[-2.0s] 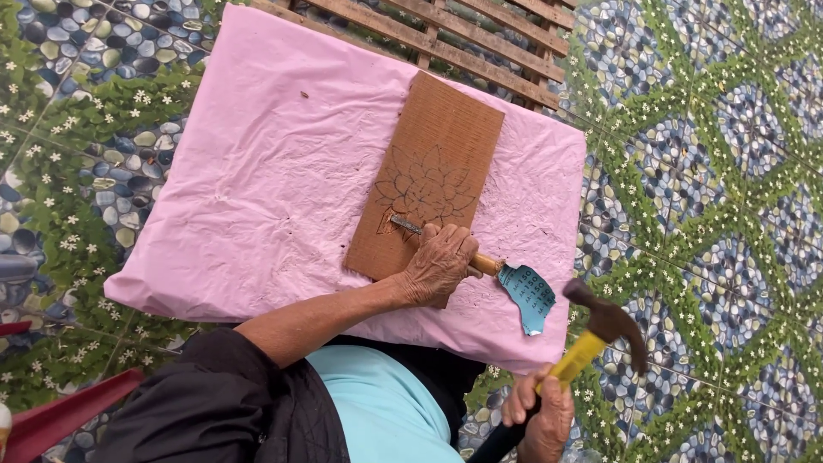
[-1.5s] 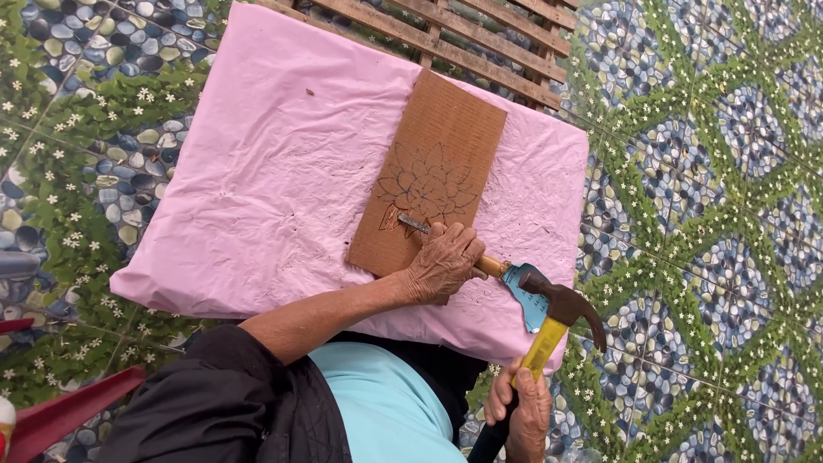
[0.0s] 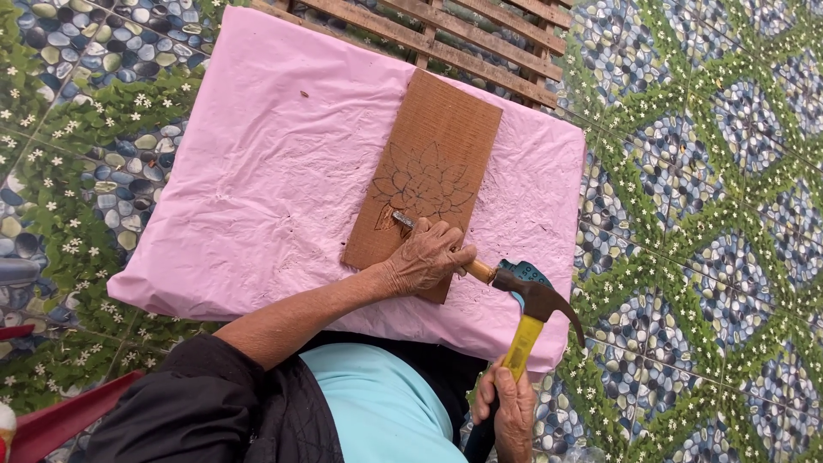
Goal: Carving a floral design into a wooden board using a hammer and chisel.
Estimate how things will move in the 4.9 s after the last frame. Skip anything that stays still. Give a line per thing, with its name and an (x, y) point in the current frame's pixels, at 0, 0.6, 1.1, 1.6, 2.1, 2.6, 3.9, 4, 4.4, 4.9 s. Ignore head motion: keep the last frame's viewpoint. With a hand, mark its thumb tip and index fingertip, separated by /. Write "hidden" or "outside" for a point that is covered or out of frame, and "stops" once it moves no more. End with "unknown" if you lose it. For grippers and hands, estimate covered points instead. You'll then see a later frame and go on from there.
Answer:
claw hammer with yellow and black handle: (516, 360) (556, 361) (507, 350) (521, 350) (556, 352) (505, 342) (517, 348) (524, 350) (533, 358) (545, 350)
wood-handled chisel: (445, 246) (441, 245) (439, 243) (436, 238) (435, 238) stops
left hand: (470, 267)/(466, 254) (466, 263)/(461, 253) (467, 258)/(459, 251) (463, 256)/(462, 243) (461, 251)/(461, 243) (463, 253)/(451, 238) (447, 253)/(451, 246) (447, 252)/(450, 244) (446, 251)/(449, 242) (444, 245)/(449, 239)
right hand: (503, 370)/(491, 367) (540, 370)/(529, 362) (495, 362)/(483, 362) (514, 361)/(499, 358) (540, 361)/(529, 359) (495, 357)/(482, 354) (505, 359)/(496, 353) (511, 361)/(501, 357) (520, 368)/(509, 365) (532, 358)/(523, 340)

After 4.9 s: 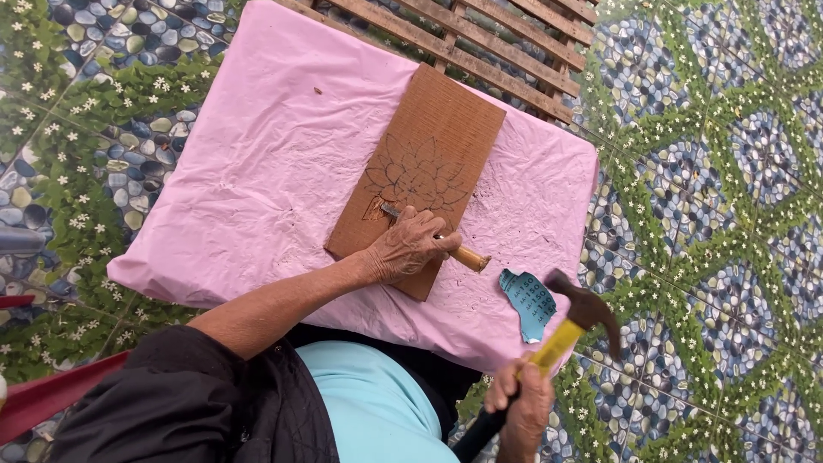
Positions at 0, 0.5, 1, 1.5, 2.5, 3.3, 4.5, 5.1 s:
claw hammer with yellow and black handle: (544, 359) (498, 350) (504, 348) (518, 347) (508, 250) (479, 287) stops
wood-handled chisel: (436, 237) (433, 236) (432, 233) (409, 234) (373, 203) (467, 241) (459, 247) (459, 247)
wooden board with flower design: (417, 177) (417, 177) (417, 177) (417, 177) (442, 172) (434, 171) stops
left hand: (449, 248)/(455, 242) (451, 246)/(454, 241) (449, 246)/(451, 238) (443, 238)/(433, 229) (377, 207)/(380, 198) (492, 276)/(508, 251) (471, 269)/(487, 255) (469, 268)/(495, 242)
right hand: (531, 366)/(523, 347) (487, 362)/(474, 364) (497, 361)/(484, 355) (502, 358)/(494, 347) (494, 251)/(495, 236) (474, 290)/(466, 293) stops

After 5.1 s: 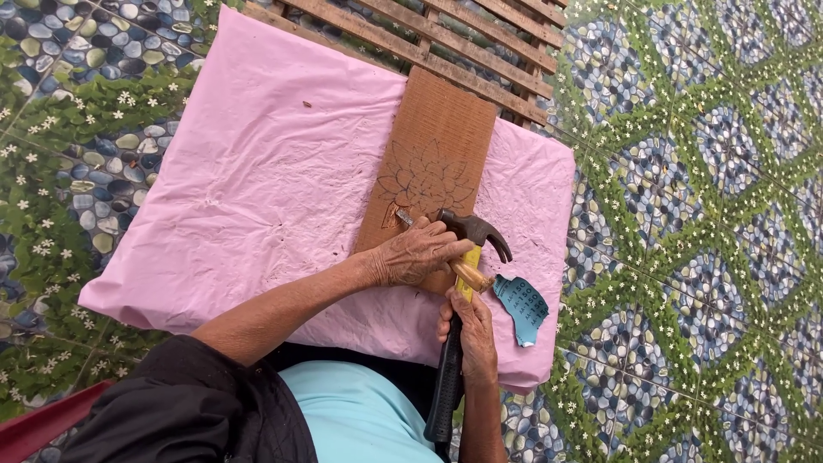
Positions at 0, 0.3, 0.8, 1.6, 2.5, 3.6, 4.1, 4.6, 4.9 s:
claw hammer with yellow and black handle: (463, 291) (467, 289) (552, 349) (547, 345) (570, 335) (507, 324) (525, 338) (553, 344) (534, 339)
wood-handled chisel: (444, 250) (442, 249) (447, 237) (442, 232) (436, 228) (433, 225) (437, 222) (435, 231) (429, 225)
left hand: (454, 270)/(479, 244) (450, 271)/(463, 257) (463, 253)/(467, 241) (459, 245)/(463, 232) (455, 240)/(460, 229) (452, 236)/(458, 226) (456, 232)/(467, 222) (444, 241)/(457, 237) (441, 233)/(455, 226)
right hand: (458, 293)/(451, 298) (460, 294)/(453, 292) (531, 352)/(527, 346) (539, 348)/(527, 345) (560, 337)/(550, 340) (501, 333)/(488, 329) (518, 348)/(507, 343) (539, 345)/(531, 346) (527, 344)/(516, 340)

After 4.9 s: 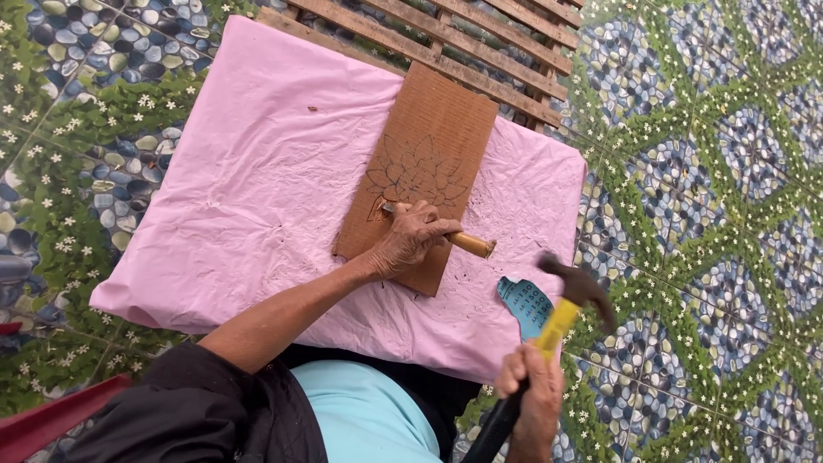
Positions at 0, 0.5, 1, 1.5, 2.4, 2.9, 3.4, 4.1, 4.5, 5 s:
claw hammer with yellow and black handle: (543, 346) (575, 353) (595, 359) (559, 351) (508, 318) (498, 316) (530, 334) (446, 311) (441, 306) (440, 304)
wood-handled chisel: (437, 229) (436, 227) (434, 223) (434, 222) (431, 218) (427, 215) (406, 216) (362, 203) (365, 204) (352, 159)
left hand: (449, 237)/(463, 230) (446, 235)/(461, 228) (446, 230)/(462, 225) (446, 227)/(462, 223) (446, 223)/(461, 219) (443, 220)/(459, 215) (437, 208)/(421, 220) (371, 191)/(369, 194) (379, 186)/(378, 186) (355, 143)/(350, 148)
right hand: (535, 351)/(524, 347) (568, 357)/(558, 358) (581, 354)/(571, 358) (542, 354)/(535, 348) (499, 328)/(490, 323) (489, 327)/(481, 325) (517, 339)/(511, 335) (433, 323)/(429, 317) (428, 318)/(424, 312) (428, 316)/(422, 308)

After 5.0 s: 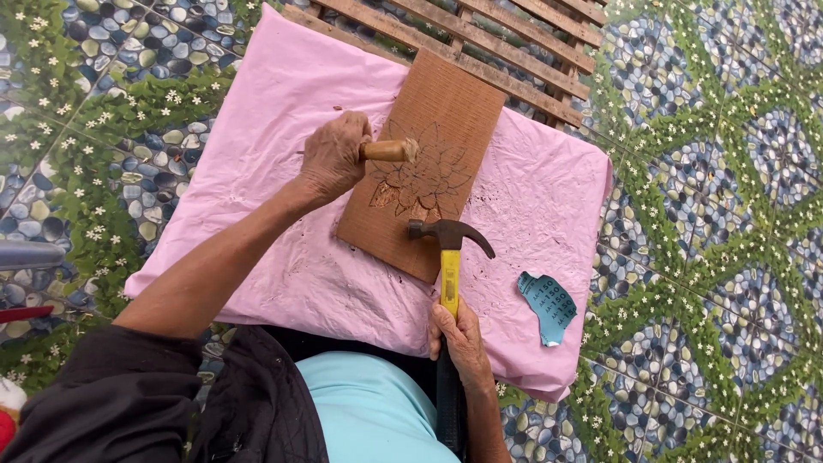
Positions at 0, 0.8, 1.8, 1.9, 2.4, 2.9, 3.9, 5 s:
claw hammer with yellow and black handle: (449, 297) (473, 293) (497, 270) (504, 273) (471, 283) (463, 324) (466, 293) (467, 305)
wood-handled chisel: (364, 152) (357, 219) (394, 241) (390, 238) (394, 188) (490, 258) (459, 212) (461, 247)
wooden board with flower design: (422, 163) (424, 163) (455, 169) (456, 172) (448, 168) stops
left hand: (367, 135)/(362, 140) (362, 219)/(370, 182) (397, 246)/(408, 191) (396, 229)/(409, 194) (403, 192)/(410, 175) (523, 302)/(527, 270) (506, 225)/(483, 215) (510, 293)/(481, 272)
right hand: (436, 308)/(431, 301) (451, 306)/(451, 301) (479, 266)/(478, 274) (484, 275)/(485, 280) (457, 288)/(450, 302) (464, 296)/(457, 316) (456, 301)/(450, 298) (458, 301)/(452, 316)

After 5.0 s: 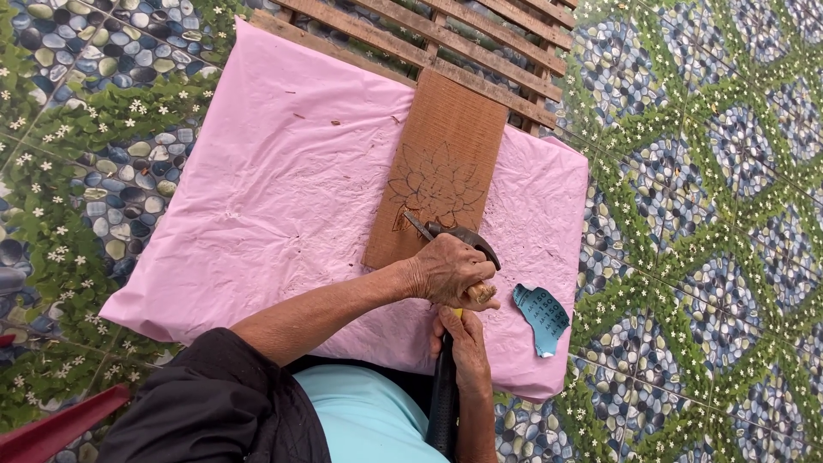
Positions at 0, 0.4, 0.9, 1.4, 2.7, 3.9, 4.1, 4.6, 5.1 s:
claw hammer with yellow and black handle: (454, 313) (453, 304) (454, 302) (454, 302) (567, 367) (596, 387) (521, 347) (529, 349) (628, 397)
wood-handled chisel: (447, 256) (446, 248) (447, 246) (447, 238) (448, 227) (448, 233) (445, 229) stops
left hand: (498, 301)/(469, 281) (496, 272)/(472, 268) (498, 262)/(475, 262) (501, 256)/(467, 253) (496, 229)/(480, 236) (495, 237)/(480, 243) (494, 241)/(475, 243) (495, 238)/(473, 241) (491, 234)/(468, 240)
right hand: (446, 309)/(439, 323) (444, 309)/(436, 308) (444, 311)/(437, 310) (444, 311)/(438, 312) (529, 351)/(537, 357) (556, 365)/(551, 379) (503, 354)/(500, 346) (510, 360)/(492, 384) (589, 380)/(588, 393)

